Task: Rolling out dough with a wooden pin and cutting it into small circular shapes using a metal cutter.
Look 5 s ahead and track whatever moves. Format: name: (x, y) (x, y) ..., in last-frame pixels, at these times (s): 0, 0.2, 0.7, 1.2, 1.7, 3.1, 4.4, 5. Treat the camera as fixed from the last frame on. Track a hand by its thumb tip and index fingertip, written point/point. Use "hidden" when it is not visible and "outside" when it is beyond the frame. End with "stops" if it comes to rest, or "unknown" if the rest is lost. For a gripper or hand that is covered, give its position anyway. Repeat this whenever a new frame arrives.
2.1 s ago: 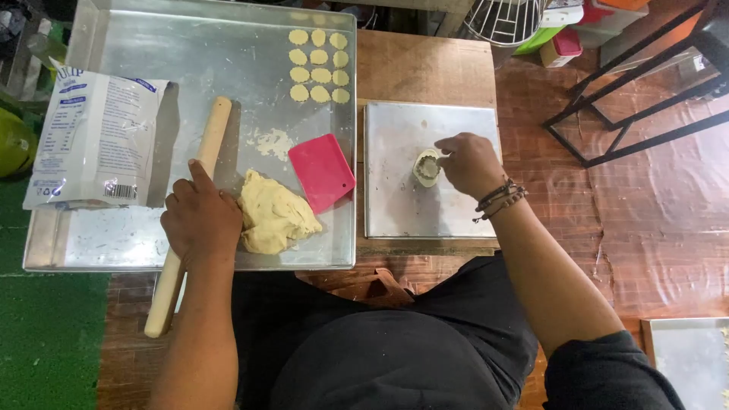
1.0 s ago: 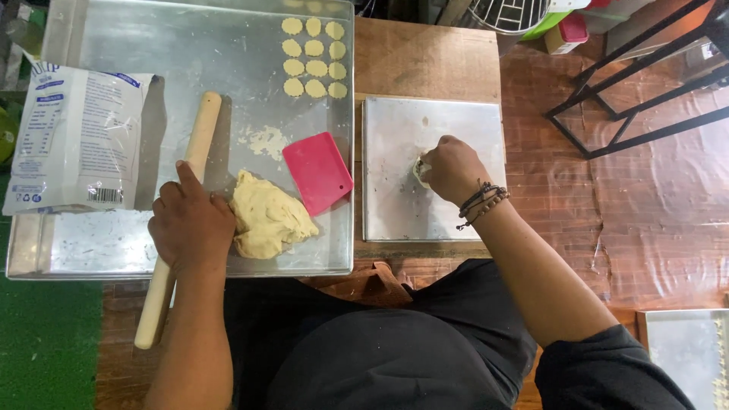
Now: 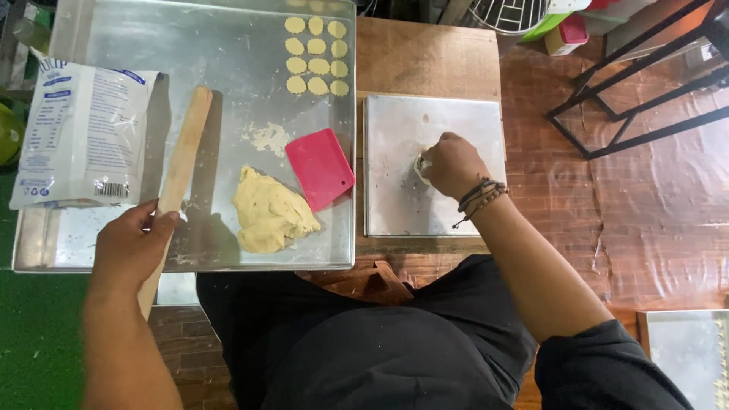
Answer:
wooden rolling pin: (172, 203) (179, 202) (198, 202) stops
round fluted metal cutter: (425, 165) (425, 165) (425, 164) (425, 165) (429, 163) (438, 147) (479, 154) (479, 154)
left hand: (171, 214)/(165, 204) (185, 208)/(164, 194) (152, 204)/(151, 246) (158, 205)/(157, 224) (158, 207)/(157, 222) (160, 208)/(156, 221) stops
right hand: (425, 167)/(423, 156) (424, 168)/(423, 156) (426, 169)/(425, 154) (427, 166)/(425, 162) (430, 173)/(445, 173) (441, 144)/(434, 151) (453, 198)/(456, 192) (383, 199)/(383, 198)

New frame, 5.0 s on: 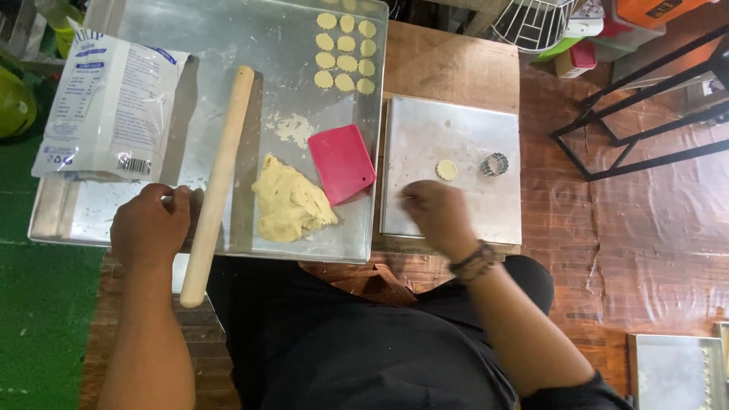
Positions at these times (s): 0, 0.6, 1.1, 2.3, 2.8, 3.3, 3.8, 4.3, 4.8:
pink plastic dough scraper: (342, 164) (342, 164) (338, 163) (476, 197) (477, 187) (476, 194) (475, 201) (469, 174) (468, 182)
left hand: (182, 188)/(172, 197) (178, 189)/(170, 201) (176, 191)/(172, 202) (181, 191)/(172, 203) (182, 192)/(171, 202) (224, 177)/(220, 176) (419, 220)/(416, 190) stops
right hand: (401, 198)/(400, 197) (419, 171)/(414, 166) (333, 165)/(360, 168) (488, 191)/(520, 175) (489, 180)/(518, 165) (487, 188)/(518, 170) (486, 196)/(518, 177) (480, 169)/(510, 150) (476, 175)/(504, 154)

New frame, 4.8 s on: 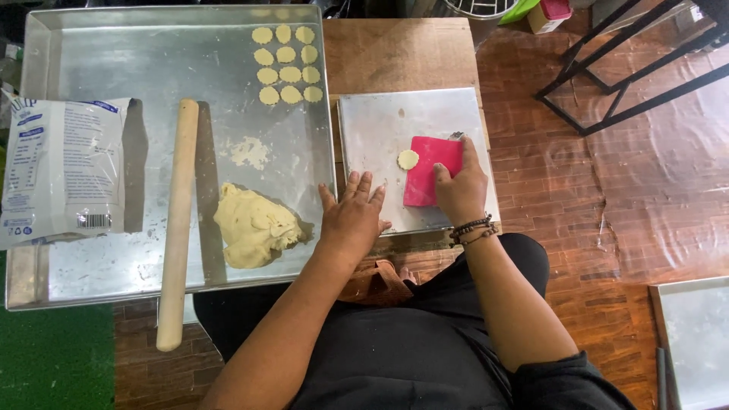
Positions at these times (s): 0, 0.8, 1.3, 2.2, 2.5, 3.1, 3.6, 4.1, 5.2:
pink plastic dough scraper: (435, 172) (432, 183) (432, 182) (415, 191) (406, 195) (405, 193) (404, 193) (404, 193) (276, 182)
small round dough disc: (408, 159) (406, 158) (406, 158) (391, 173) (381, 179) (310, 134) (317, 111) stops
left hand: (389, 222)/(382, 192) (389, 223)/(381, 192) (389, 222)/(382, 191) (369, 183)/(366, 174) (378, 179)/(374, 175) (309, 140)/(305, 137) (311, 107)/(312, 107) (312, 111)/(309, 105) (243, 238)/(239, 224)
right hand: (438, 165)/(464, 138) (435, 175)/(460, 149) (434, 175)/(460, 147) (422, 182)/(439, 144) (411, 184)/(428, 144) (412, 184)/(427, 146) (409, 188)/(423, 149) (408, 189)/(421, 149) (294, 194)/(298, 184)

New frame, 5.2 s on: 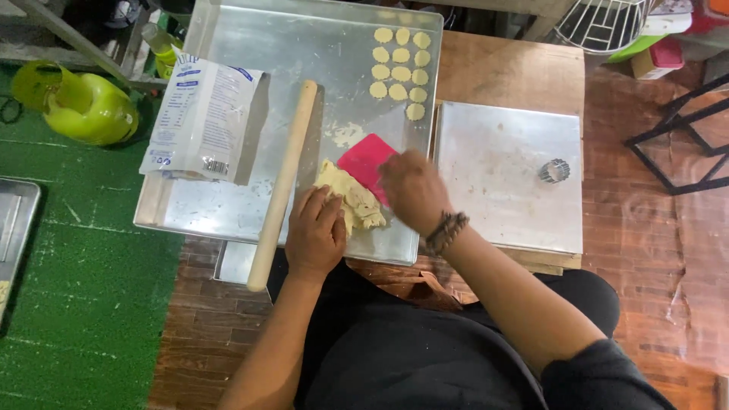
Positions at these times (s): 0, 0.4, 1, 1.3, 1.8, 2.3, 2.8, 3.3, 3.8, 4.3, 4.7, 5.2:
small lump of dough: hidden hidden hidden (372, 223) (394, 236) (423, 232) (473, 225) hidden hidden hidden hidden hidden
left hand: (340, 209)/(338, 195) (341, 210)/(340, 198) (345, 214)/(345, 195) (362, 243)/(370, 200) (375, 230)/(371, 198) (396, 218)/(408, 192) (447, 237)/(457, 192) (554, 318)/(587, 234) outside/(642, 298) (572, 306)/(584, 205) (583, 337)/(590, 222) (567, 330)/(573, 224)
right hand: (383, 182)/(388, 174) (369, 227)/(365, 224) (375, 225)/(376, 227) (368, 230)/(370, 222) (385, 250)/(381, 246) (392, 251)/(391, 261) (492, 223)/(454, 204) (645, 280)/(549, 178) (591, 267)/(538, 207) (591, 290)/(536, 188) (612, 232)/(536, 164) (574, 350)/(571, 222)

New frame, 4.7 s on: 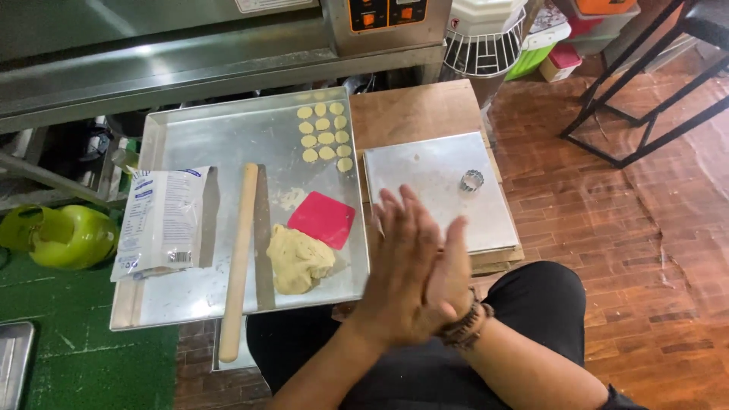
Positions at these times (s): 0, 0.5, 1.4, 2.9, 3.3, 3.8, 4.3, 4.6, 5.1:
left hand: (454, 310)/(426, 218) (467, 311)/(440, 222) (428, 239)/(391, 196) (434, 282)/(421, 207) (434, 281)/(420, 213) (445, 306)/(443, 228) (442, 289)/(429, 210) (422, 277)/(410, 206) (456, 351)/(462, 251)
right hand: (468, 220)/(399, 185) (469, 325)/(440, 221) (461, 316)/(450, 235) (448, 212)/(391, 197) (441, 223)/(376, 211) (432, 268)/(408, 210) (415, 258)/(384, 214) (413, 256)/(381, 220) (450, 226)/(391, 199)

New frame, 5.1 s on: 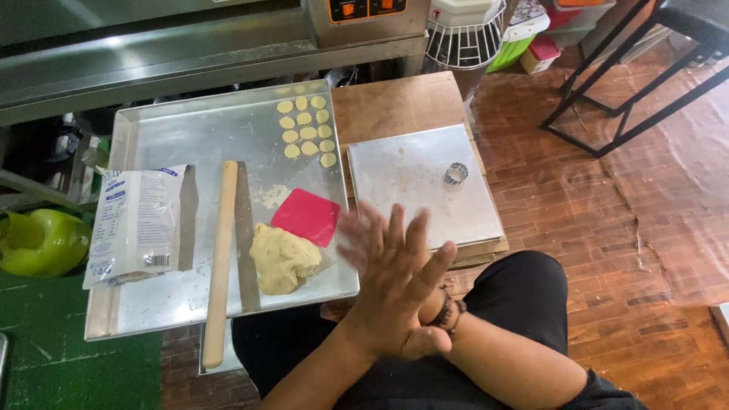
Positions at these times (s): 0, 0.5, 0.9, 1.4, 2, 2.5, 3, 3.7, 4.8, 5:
left hand: (445, 350)/(449, 248) (412, 312)/(418, 218) (402, 314)/(411, 215) (423, 308)/(402, 209) (420, 288)/(401, 199) (431, 314)/(425, 227) (414, 284)/(392, 199) (411, 282)/(392, 200) (408, 276)/(383, 199) (424, 297)/(408, 212)
right hand: (437, 223)/(376, 196) (442, 222)/(380, 194) (394, 291)/(378, 219) (398, 279)/(377, 212) (393, 284)/(369, 217) (401, 281)/(373, 216) (411, 225)/(351, 213) (402, 232)/(345, 218) (402, 230)/(349, 212) (391, 232)/(340, 213)

